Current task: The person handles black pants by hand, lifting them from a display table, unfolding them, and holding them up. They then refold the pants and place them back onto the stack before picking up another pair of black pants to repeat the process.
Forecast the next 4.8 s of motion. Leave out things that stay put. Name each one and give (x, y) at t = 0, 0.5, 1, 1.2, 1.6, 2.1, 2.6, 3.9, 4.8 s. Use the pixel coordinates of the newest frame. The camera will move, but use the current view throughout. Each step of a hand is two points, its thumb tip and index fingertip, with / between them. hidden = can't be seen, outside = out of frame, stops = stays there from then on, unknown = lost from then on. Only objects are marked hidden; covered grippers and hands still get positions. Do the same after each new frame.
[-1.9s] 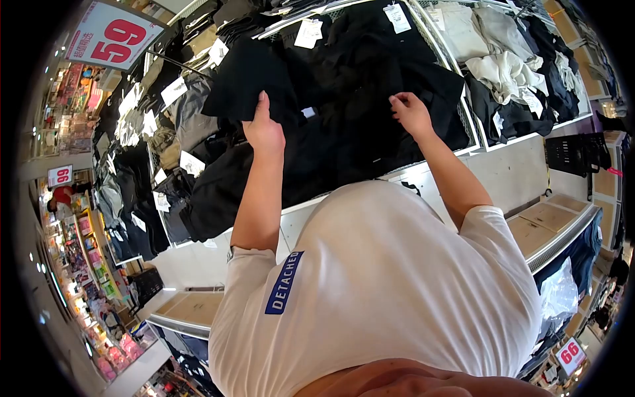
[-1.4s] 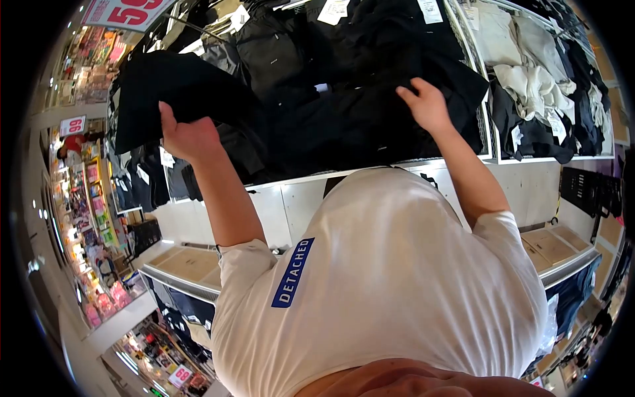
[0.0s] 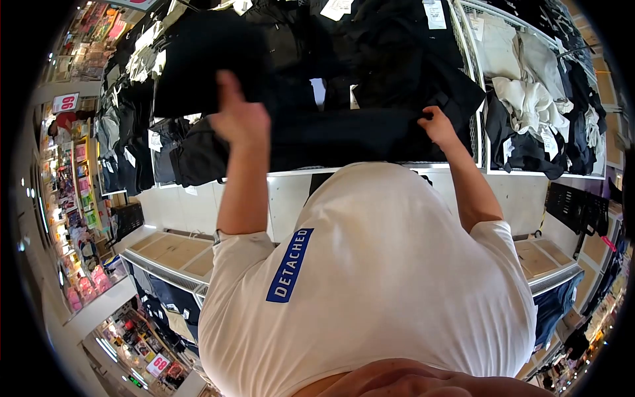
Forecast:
black pants: (270, 124) (307, 136) (267, 136) (260, 136) (252, 137) (245, 140) (247, 139) (231, 65) (299, 109)
left hand: (216, 73)/(229, 72) (316, 116)/(315, 96) (170, 156)/(165, 159) (173, 152)/(170, 159) (177, 151)/(176, 155) (169, 156)/(170, 155) (168, 168)/(178, 169) (130, 130)/(125, 123) (167, 142)/(166, 141)
right hand: (420, 120)/(426, 110) (426, 124)/(425, 112) (417, 124)/(426, 115) (421, 126)/(427, 120) (427, 130)/(433, 124) (437, 130)/(443, 124) (439, 131)/(446, 125) (492, 75)/(496, 71) (463, 97)/(469, 93)

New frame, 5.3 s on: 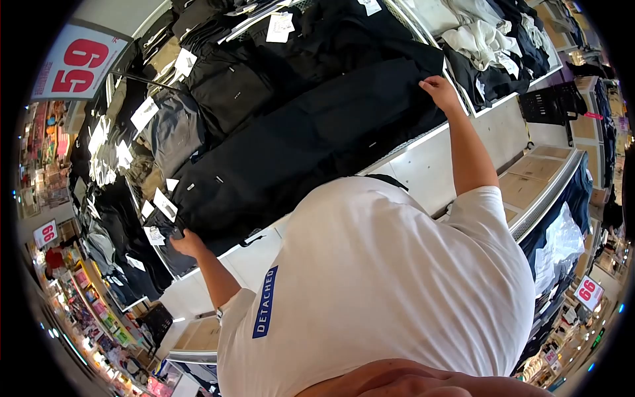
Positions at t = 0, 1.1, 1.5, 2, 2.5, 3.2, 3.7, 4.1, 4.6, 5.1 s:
black pants: (303, 144) (326, 126) (337, 117) (346, 112) (356, 104) (353, 120) (307, 137) (287, 149) (282, 151) (278, 157)
left hand: (184, 234)/(172, 236) (335, 84)/(329, 83) (356, 86)/(347, 82) (361, 78)/(358, 78) (386, 65)/(383, 68) (390, 70)/(394, 57) (311, 152)/(310, 138) (179, 213)/(166, 207) (179, 197)/(174, 178) (182, 203)/(177, 191)
right hand: (420, 81)/(426, 81) (417, 69)/(420, 71) (430, 76)/(428, 80) (427, 92)/(432, 92) (434, 84)/(438, 72) (434, 90)/(436, 89) (430, 99)/(437, 94) (419, 78)/(419, 62) (397, 75)/(395, 64) (432, 74)/(432, 68)

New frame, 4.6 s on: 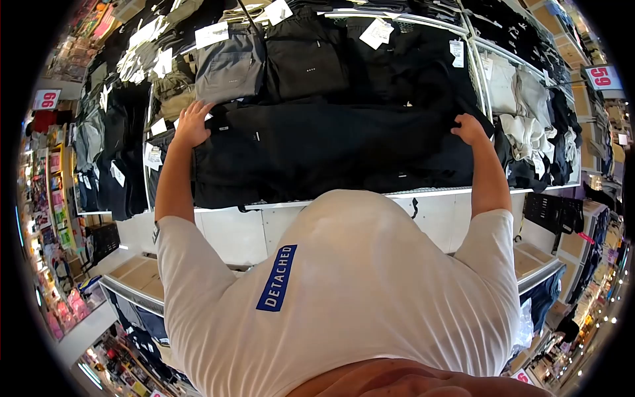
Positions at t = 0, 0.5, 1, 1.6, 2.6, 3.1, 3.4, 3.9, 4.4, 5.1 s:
black pants: (332, 142) (331, 146) (316, 150) (316, 155) (317, 142) (332, 101) (348, 123) (359, 147) (346, 148) (352, 146)
left hand: (206, 131)/(210, 111) (204, 139)/(205, 126) (198, 150)/(196, 141) (199, 168)/(197, 147) (204, 152)/(201, 141) (149, 147)/(147, 127) (194, 188)/(193, 180) (217, 205)/(216, 189) (213, 193)/(200, 181) (210, 196)/(207, 201)
right hand: (454, 130)/(456, 120) (486, 146)/(488, 141) (489, 151)/(490, 147) (487, 158)/(488, 153) (485, 154)/(487, 149) (521, 124)/(521, 118) (494, 145)/(496, 139) (477, 161)/(474, 154) (483, 150)/(488, 148) (469, 152)/(466, 160)

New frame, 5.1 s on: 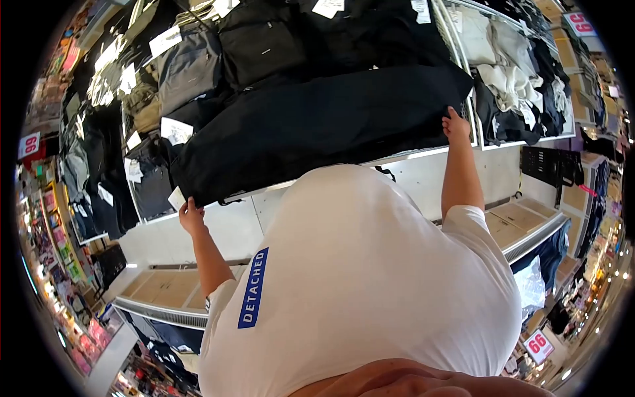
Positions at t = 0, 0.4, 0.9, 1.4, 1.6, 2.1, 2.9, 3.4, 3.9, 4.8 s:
black pants: (317, 119) (320, 119) (320, 119) (325, 121) (329, 120) (327, 117) (257, 141) (250, 146) (251, 145) (240, 152)
right hand: (448, 107)/(446, 116) (445, 108)/(444, 116) (451, 115)/(449, 119) (455, 115)/(453, 119) (451, 111)/(447, 120) (454, 105)/(452, 112) (295, 150)/(296, 139) (279, 156)/(279, 142) (275, 152)/(281, 147) (273, 123)/(269, 114)

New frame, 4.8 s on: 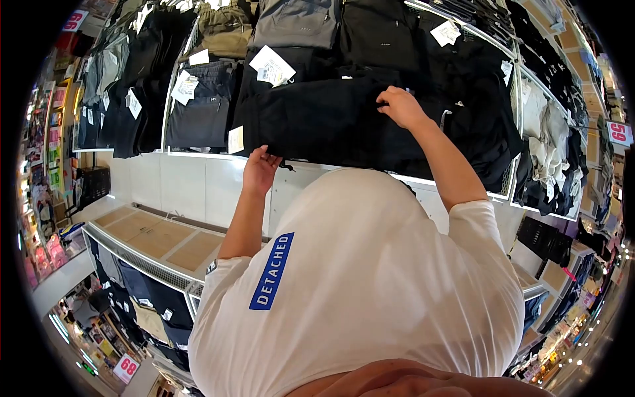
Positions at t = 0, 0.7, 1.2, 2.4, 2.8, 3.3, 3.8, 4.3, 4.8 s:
black pants: (339, 121) (348, 120) (412, 128) (402, 131) (430, 140) (442, 148) (452, 179) (496, 196) (517, 211)
left hand: (263, 148)/(263, 153) (287, 147)/(278, 127) (417, 153)/(425, 136) (398, 138)/(398, 138) (437, 171)/(441, 162) (406, 167)/(412, 164) (419, 138)/(423, 144) (444, 170)/(443, 165) (452, 144)/(442, 142)
right hand: (382, 110)/(381, 100) (387, 130)/(386, 119) (454, 120)/(440, 122) (436, 162)/(423, 173) (462, 160)/(446, 149) (492, 163)/(478, 149) (503, 188)/(491, 174) (539, 205)/(531, 194) (549, 224)/(544, 214)

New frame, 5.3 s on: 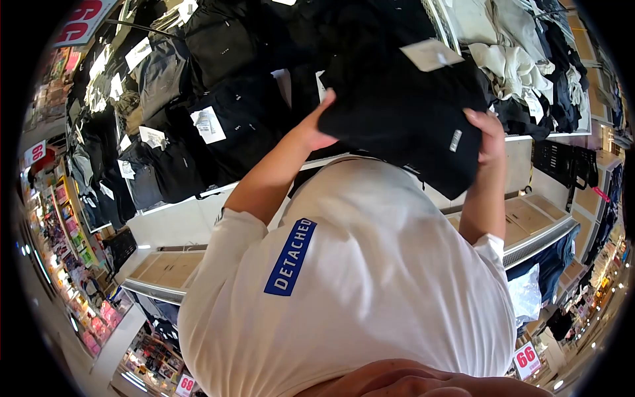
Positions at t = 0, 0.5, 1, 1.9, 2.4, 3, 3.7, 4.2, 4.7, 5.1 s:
black pants: (402, 114) (316, 107) (328, 108) (334, 109) (332, 119) stops
black pants: (382, 35) (382, 35) (382, 35) (430, 50) (429, 59) (492, 31) (364, 66) (288, 90) (240, 118) (174, 163)
left hand: (328, 89)/(365, 102) (262, 143)/(267, 124) (302, 153)/(292, 131) (307, 155)/(296, 133) (306, 155)/(295, 134) (308, 155)/(296, 133) (305, 120)/(303, 100) (217, 131)/(224, 106) (161, 167)/(173, 139) (109, 244)/(100, 214)
right hand: (471, 114)/(452, 102) (344, 59)/(337, 65) (357, 106)/(364, 102) (499, 51)/(488, 46) (403, 121)/(409, 88) unknown

